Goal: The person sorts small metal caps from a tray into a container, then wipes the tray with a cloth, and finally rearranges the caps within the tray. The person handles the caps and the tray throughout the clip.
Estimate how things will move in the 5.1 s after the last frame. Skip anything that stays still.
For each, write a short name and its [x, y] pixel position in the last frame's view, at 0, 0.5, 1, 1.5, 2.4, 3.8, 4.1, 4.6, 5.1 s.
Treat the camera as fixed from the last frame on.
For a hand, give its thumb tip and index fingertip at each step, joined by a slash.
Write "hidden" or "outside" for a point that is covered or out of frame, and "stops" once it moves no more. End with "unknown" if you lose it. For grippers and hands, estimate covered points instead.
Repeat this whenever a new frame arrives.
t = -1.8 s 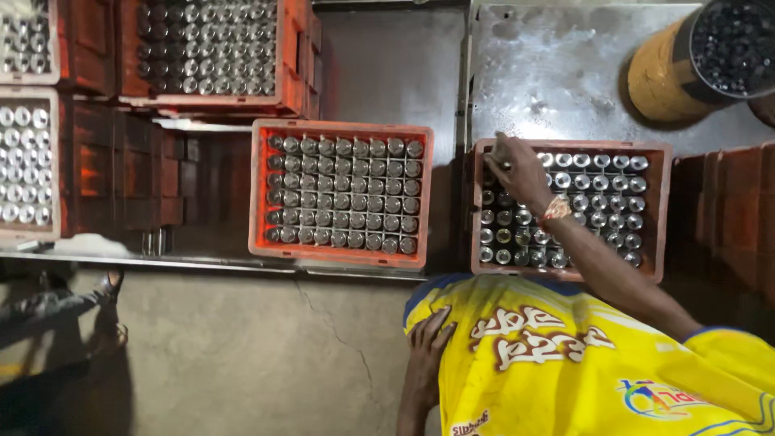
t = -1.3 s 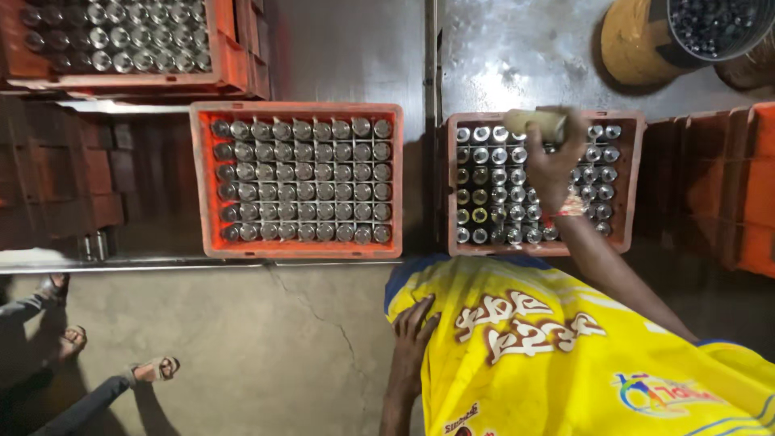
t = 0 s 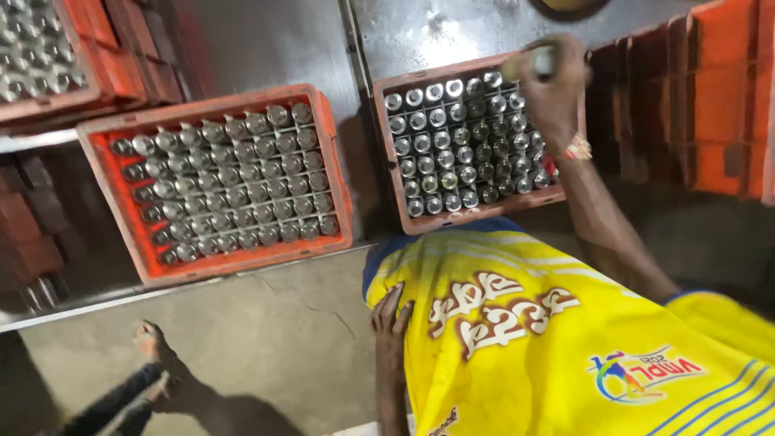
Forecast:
cream cylindrical tool: [530, 64] [518, 83] [582, 66] [612, 55] [601, 84] [503, 97] [483, 102] [432, 110] [435, 121]
left hand: [418, 330]/[411, 302] [425, 327]/[419, 300] [418, 322]/[411, 300] [420, 328]/[411, 298] [421, 331]/[412, 303] [433, 331]/[420, 298] [432, 325]/[423, 299] [441, 328]/[425, 300] [447, 328]/[427, 295]
right hand: [517, 43]/[527, 38] [525, 67]/[544, 46] [574, 43]/[599, 37] [599, 28]/[617, 24] [583, 65]/[606, 56] [490, 91]/[501, 80] [465, 96]/[477, 83] [425, 112]/[430, 98] [418, 125]/[425, 107]

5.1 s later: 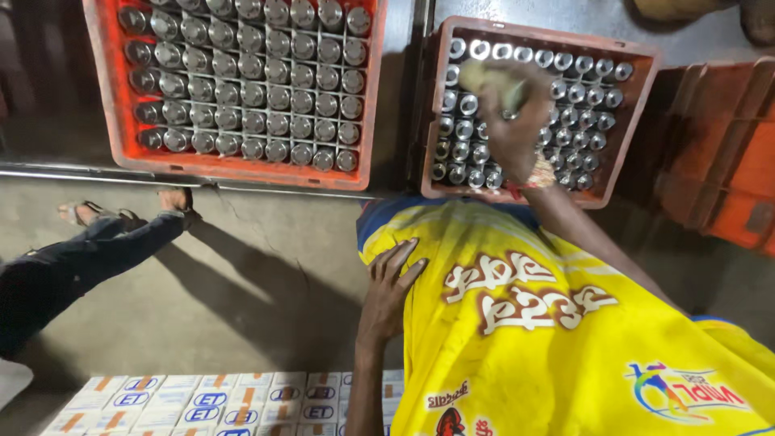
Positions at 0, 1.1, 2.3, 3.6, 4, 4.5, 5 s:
cream cylindrical tool: [492, 85] [567, 102] [621, 129] [632, 158] [595, 152] [541, 152] [528, 146]
left hand: [430, 298]/[424, 260] [421, 295]/[417, 263] [407, 296]/[411, 266] [401, 297]/[404, 269] [403, 299]/[409, 270] stops
right hand: [472, 83]/[487, 65] [551, 96]/[564, 87] [622, 119]/[635, 117] [623, 149]/[647, 146] [585, 144]/[602, 140] [535, 147]/[550, 136] [516, 145]/[539, 130]

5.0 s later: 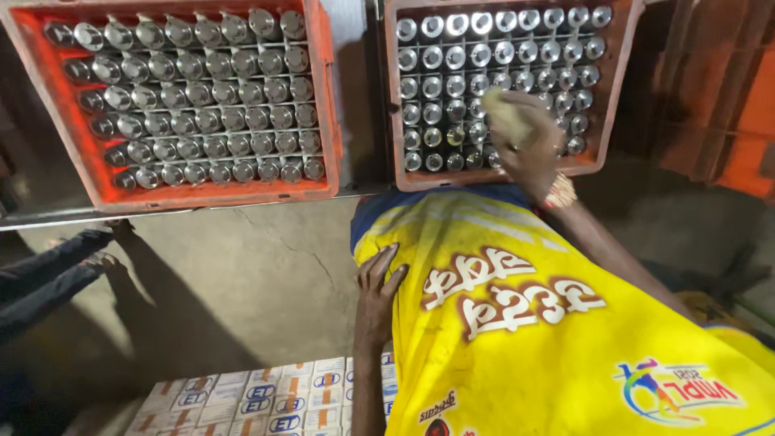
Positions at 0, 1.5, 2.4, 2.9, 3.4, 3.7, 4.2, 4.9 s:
cream cylindrical tool: [506, 116] [451, 145] [526, 138] [571, 138] [636, 134] [625, 143] [587, 161] [561, 168]
right hand: [493, 116]/[515, 97] [449, 149]/[451, 129] [529, 142]/[544, 125] [578, 133]/[608, 118] [613, 124]/[634, 113] [602, 135]/[623, 126] [574, 159]/[591, 151] [535, 165]/[553, 151]

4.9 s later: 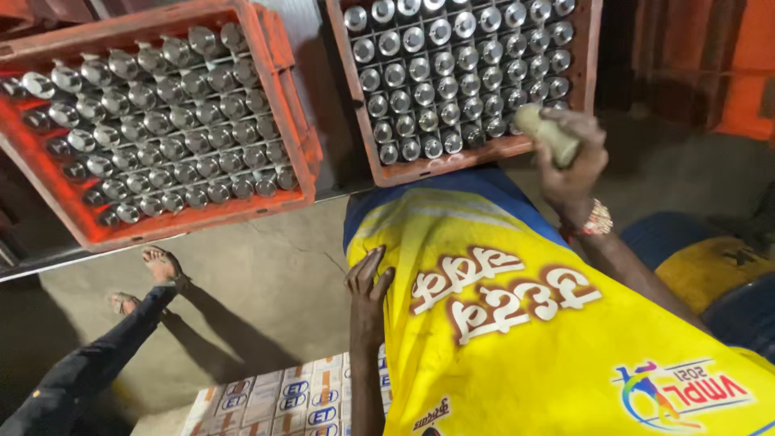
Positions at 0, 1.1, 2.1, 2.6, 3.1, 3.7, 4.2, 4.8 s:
cream cylindrical tool: [547, 133] [462, 143] [495, 133] hidden hidden hidden hidden hidden
left hand: [397, 289]/[392, 267] [401, 293]/[386, 271] [400, 297]/[387, 269] [362, 139]/[343, 111] [366, 32]/outside [368, 30]/outside [375, 30]/outside [363, 32]/outside
right hand: [521, 134]/[537, 116] [451, 162]/[449, 138] [472, 144]/[480, 124] unknown

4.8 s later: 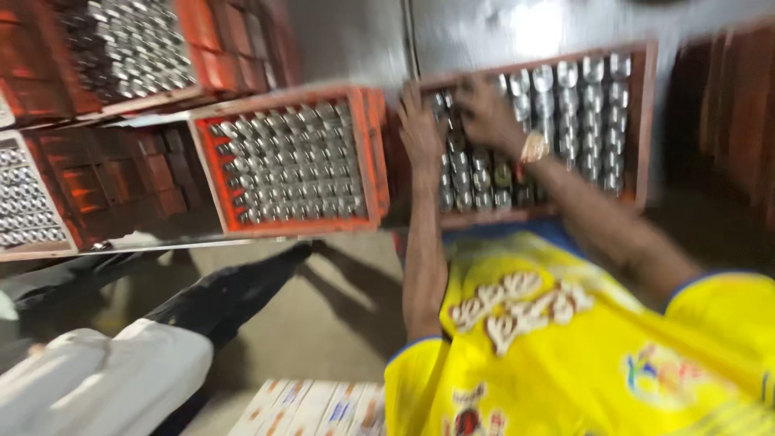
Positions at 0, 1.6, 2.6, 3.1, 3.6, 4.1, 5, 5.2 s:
shiny metal cap: hidden hidden hidden [443, 111] [450, 122] [458, 133] [444, 118] [444, 118]
left hand: [449, 111]/[428, 78] [439, 69]/[425, 40] [425, 95]/[395, 51] [462, 131]/[439, 112] [498, 117]/[474, 93] [464, 130]/[453, 117] [492, 118]/[496, 85] [476, 120]/[492, 96]

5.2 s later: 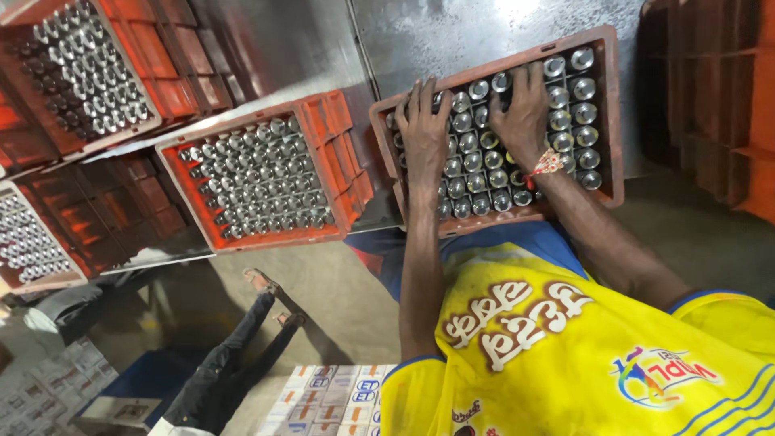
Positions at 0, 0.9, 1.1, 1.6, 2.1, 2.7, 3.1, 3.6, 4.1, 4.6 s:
shiny metal cap: hidden [544, 99] [522, 84] [519, 78] stops
shiny metal cap: [553, 67] [553, 67] [553, 67] [581, 62] [623, 92] [580, 66] [545, 70] stops
shiny metal cap: [582, 58] [582, 58] [582, 58] [582, 58] [582, 58] [586, 60] [588, 61] [591, 62] [626, 92] [588, 67]
left hand: [434, 116]/[446, 90] [501, 87]/[474, 72] [490, 112]/[470, 90] [489, 106]/[477, 84] [512, 83]/[541, 65] [513, 78]/[508, 48] [534, 79]/[531, 54] [499, 108]/[495, 87] [491, 112]/[488, 92] [413, 156]/[390, 135]
right hand: [494, 90]/[509, 68] [535, 95]/[548, 75] [505, 102]/[519, 79] [553, 93]/[574, 59] [588, 105]/[611, 83] [578, 86]/[597, 59] [581, 83]/[598, 61] [580, 68]/[593, 56] [659, 82]/[643, 74] [585, 83]/[600, 49]

